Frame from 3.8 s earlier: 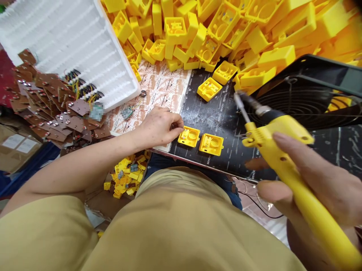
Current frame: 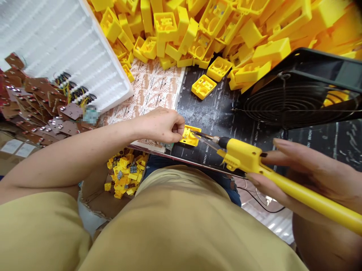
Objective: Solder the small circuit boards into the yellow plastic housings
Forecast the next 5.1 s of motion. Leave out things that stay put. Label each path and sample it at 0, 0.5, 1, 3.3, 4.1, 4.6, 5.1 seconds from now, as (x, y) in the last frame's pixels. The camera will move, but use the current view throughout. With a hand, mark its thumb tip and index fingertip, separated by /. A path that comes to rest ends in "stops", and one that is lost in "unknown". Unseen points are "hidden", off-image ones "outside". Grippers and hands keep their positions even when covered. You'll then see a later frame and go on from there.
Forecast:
yellow soldering gun: (244, 158) (243, 158) (241, 158) hidden hidden (239, 127) (223, 128)
yellow plastic housing: (204, 87) (204, 87) (204, 87) (204, 87) (185, 119) (173, 141) (180, 129)
yellow plastic housing: (219, 69) (219, 69) (219, 69) (219, 69) (219, 69) (219, 69) (214, 139)
left hand: (176, 137)/(176, 139) (177, 128)/(178, 129) (179, 129)/(179, 129) (183, 116)/(182, 120) (212, 89)/(224, 77) (168, 153)/(187, 127) (180, 136)/(181, 117)

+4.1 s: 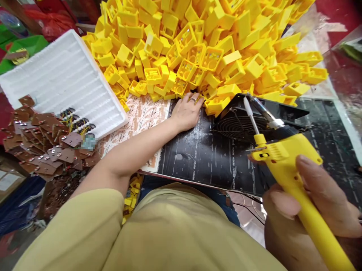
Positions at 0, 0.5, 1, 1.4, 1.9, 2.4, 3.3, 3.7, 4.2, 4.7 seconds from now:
yellow soldering gun: hidden (214, 147) (203, 148) (201, 148) (188, 143) (178, 139) (195, 142) (203, 141) (204, 150) hidden
yellow plastic housing: (173, 144) (165, 161) (171, 149) (174, 145) (174, 145) (174, 145) (174, 145) (174, 145) (174, 145) (175, 157)
yellow plastic housing: (195, 104) (195, 104) (196, 160) (189, 159) hidden hidden hidden (200, 162) (196, 163) (200, 163)
small green circuit board: hidden hidden hidden hidden hidden hidden (140, 147) (144, 150) (154, 156) hidden
left hand: (194, 117)/(202, 108) (160, 173)/(175, 149) (171, 156)/(171, 139) (155, 149)/(145, 126) (94, 145)/(100, 138) (58, 112)/(71, 105) (139, 127)/(143, 129) (138, 156)/(144, 155) (159, 158)/(159, 161) (164, 159)/(164, 161)

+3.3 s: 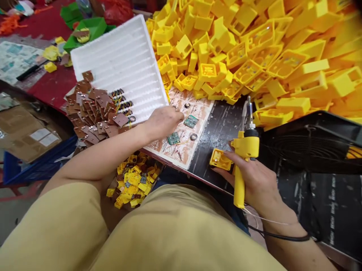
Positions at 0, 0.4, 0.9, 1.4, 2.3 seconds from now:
yellow soldering gun: (244, 149) (255, 151) (265, 161) hidden hidden
yellow plastic housing: (219, 159) (219, 159) (219, 159) (209, 160) (211, 161)
small green circuit board: (173, 139) (176, 142) (186, 152) hidden hidden
left hand: (178, 120)/(180, 123) (173, 148)/(176, 148) (195, 155)/(193, 158) (198, 157)/(197, 159) (198, 156)/(196, 158)
right hand: (217, 166)/(223, 154) (225, 174)/(232, 158) (226, 177)/(233, 171) unknown

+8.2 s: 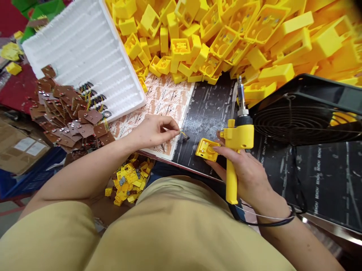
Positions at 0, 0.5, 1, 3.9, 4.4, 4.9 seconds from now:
yellow soldering gun: (237, 139) (240, 156) (244, 177) hidden hidden hidden
yellow plastic housing: (208, 149) (200, 148) (199, 147) (199, 148) hidden hidden
left hand: (177, 132)/(178, 133) (182, 137)/(182, 139) (187, 142)/(189, 143) (188, 144)/(199, 131) unknown

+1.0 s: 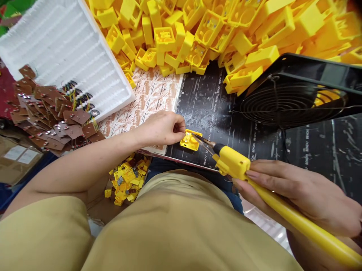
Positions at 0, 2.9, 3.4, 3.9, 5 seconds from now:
yellow soldering gun: (234, 163) hidden hidden hidden (239, 134)
yellow plastic housing: hidden hidden hidden (201, 94) (215, 150)
left hand: (179, 135)/(181, 136) (179, 137)/(189, 123) unknown

